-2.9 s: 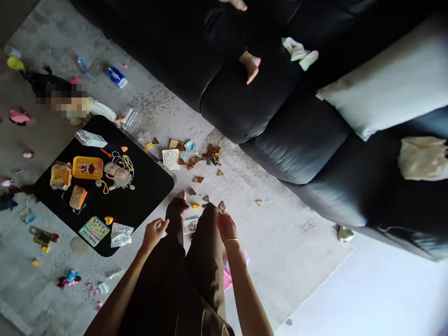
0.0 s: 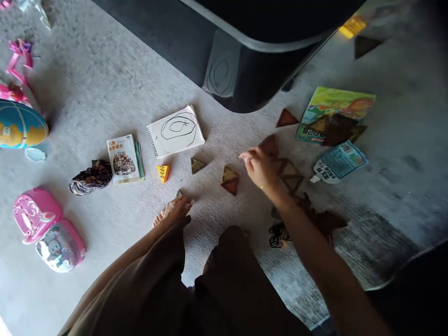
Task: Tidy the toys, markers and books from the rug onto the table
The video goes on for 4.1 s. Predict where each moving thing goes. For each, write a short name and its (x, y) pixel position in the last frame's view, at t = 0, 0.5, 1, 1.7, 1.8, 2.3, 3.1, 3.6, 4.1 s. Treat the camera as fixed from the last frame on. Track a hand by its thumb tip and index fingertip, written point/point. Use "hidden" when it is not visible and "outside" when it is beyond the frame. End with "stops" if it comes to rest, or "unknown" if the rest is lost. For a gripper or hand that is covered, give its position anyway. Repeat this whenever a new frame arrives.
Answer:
white marker: (250, 165) (229, 198) (215, 203) (210, 208) (204, 201) (211, 212) (184, 210) (210, 189) (248, 202)
white marker cap: (194, 203) (198, 201) (188, 186) (183, 187) (183, 188) hidden hidden hidden hidden
left hand: (191, 204)/(191, 203) (197, 204)/(201, 196) (187, 188)/(191, 185) (178, 190)/(187, 186) (181, 193)/(187, 186) (181, 207)/(186, 199) (165, 195)/(179, 182) (150, 189)/(157, 205) (155, 179)/(159, 167)
right hand: (243, 154)/(239, 158) (229, 190)/(223, 185) (213, 209)/(208, 199) (206, 217)/(203, 202) (208, 217)/(208, 206) (215, 219)/(215, 214) (178, 216)/(179, 216) (201, 187)/(216, 201) (240, 204)/(245, 204)

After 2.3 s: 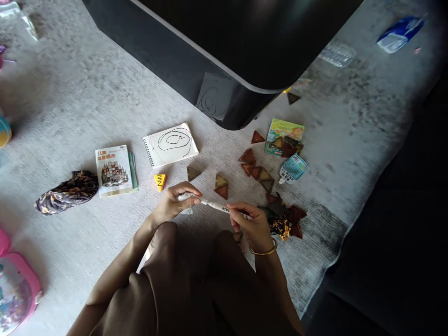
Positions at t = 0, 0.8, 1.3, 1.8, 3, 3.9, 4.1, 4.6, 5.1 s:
white marker: (221, 207) (194, 210) (219, 186) (239, 202) (185, 218) stops
crumpled white tissue: (186, 209) hidden hidden hidden hidden (155, 197) stops
yellow wedge toy with zigzag: (160, 182) (160, 182) (160, 182) (157, 181) (152, 178) stops
dark olive triangle tile: (193, 173) (193, 173) (193, 173) (193, 173) (193, 173) (202, 184) (202, 182) hidden hidden
olive triangle tile: (176, 205) (176, 205) (176, 205) (176, 205) (176, 205) (176, 205) (176, 205) (177, 206) (201, 192)
red triangle tile: (222, 191) (222, 191) (222, 191) (222, 191) (223, 187) (219, 184) (206, 188) (216, 190) hidden
left hand: (201, 201)/(201, 196) (185, 192)/(193, 182) (155, 194)/(159, 211) (153, 186)/(157, 175) (175, 187)/(177, 182) (202, 182)/(201, 180) (200, 181)/(200, 182) (173, 210)/(176, 202) (199, 196)/(204, 190)
right hand: (229, 209)/(225, 207) (195, 212)/(191, 215) (208, 187)/(219, 200) (232, 205)/(236, 205) (215, 190)/(224, 184) (216, 189)/(219, 178) (204, 193)/(204, 181) (214, 196)/(211, 187) (230, 244)/(231, 231)

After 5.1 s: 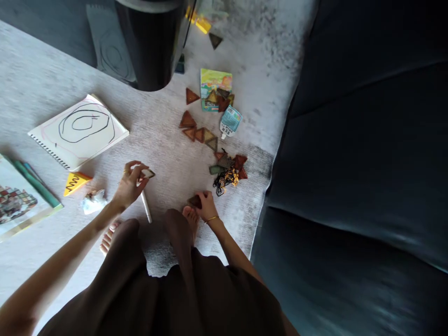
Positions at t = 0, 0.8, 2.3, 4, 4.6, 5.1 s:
olive triangle tile: (146, 174) (216, 159) hidden hidden hidden hidden
green rectangular tile: (216, 170) (216, 170) (215, 170) (205, 170) stops
stack of triangle tiles: hidden hidden (193, 166) (187, 159) stops
left hand: (146, 179)/(149, 170) (212, 158)/(221, 152) (200, 167)/(191, 158) unknown
right hand: (197, 207)/(194, 196) (224, 167)/(223, 160) (217, 173)/(216, 161) (207, 147)/(212, 134) (215, 145)/(218, 135) (206, 138)/(204, 139)

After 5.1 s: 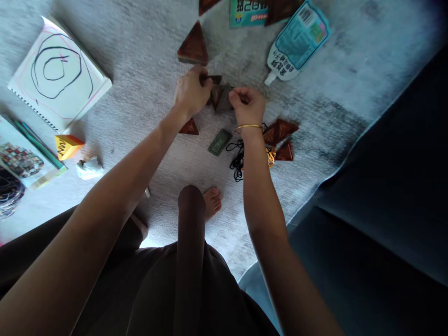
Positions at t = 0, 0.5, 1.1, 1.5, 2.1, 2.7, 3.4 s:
small stack of brown triangle tiles: (193, 47) (193, 47) (193, 47) (193, 47) (182, 58) hidden hidden
left hand: (216, 84)/(211, 78) (187, 71)/(181, 73) (202, 92)/(198, 90) (175, 70)/(173, 63) (169, 126)/(172, 125) (149, 114)/(164, 113) (259, 161)/(265, 162)
right hand: (229, 89)/(228, 91) (205, 106)/(216, 82) (202, 115)/(214, 79) (200, 94)/(201, 54) (189, 78)/(176, 49) (251, 133)/(273, 103) (282, 134)/(287, 127)

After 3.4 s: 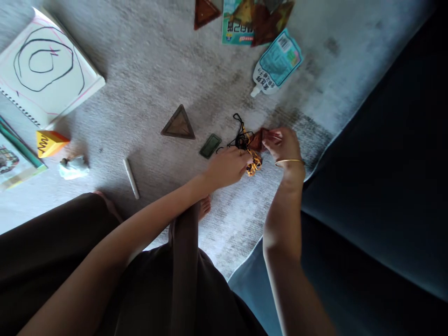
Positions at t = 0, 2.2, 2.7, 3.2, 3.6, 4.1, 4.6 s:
bunch of brown and yellow triangle tiles: (263, 19) (258, 6) (267, 20) (203, 78) (180, 83) (174, 84) (173, 93)
right hand: (264, 139)/(269, 134) (250, 35)/outside (257, 50)/(276, 24) (217, 89)/(203, 75) (184, 89)/(182, 71) (181, 96)/(174, 81) (179, 89)/(180, 89)

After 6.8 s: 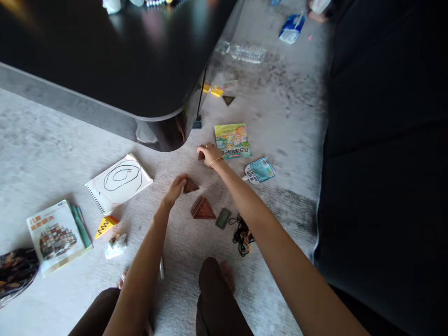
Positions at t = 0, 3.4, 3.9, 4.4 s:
dark triangle tile: (228, 100) (231, 100) (229, 103) (219, 53)
stack of triangle tiles: (203, 208) (139, 49) (113, 17) (109, 23)
left hand: (188, 179)/(188, 176) (156, 70)/outside (154, 62)/outside outside
right hand: (204, 158)/(199, 153) (227, 109)/(234, 100) (230, 101)/(233, 99) (212, 44)/(222, 27)

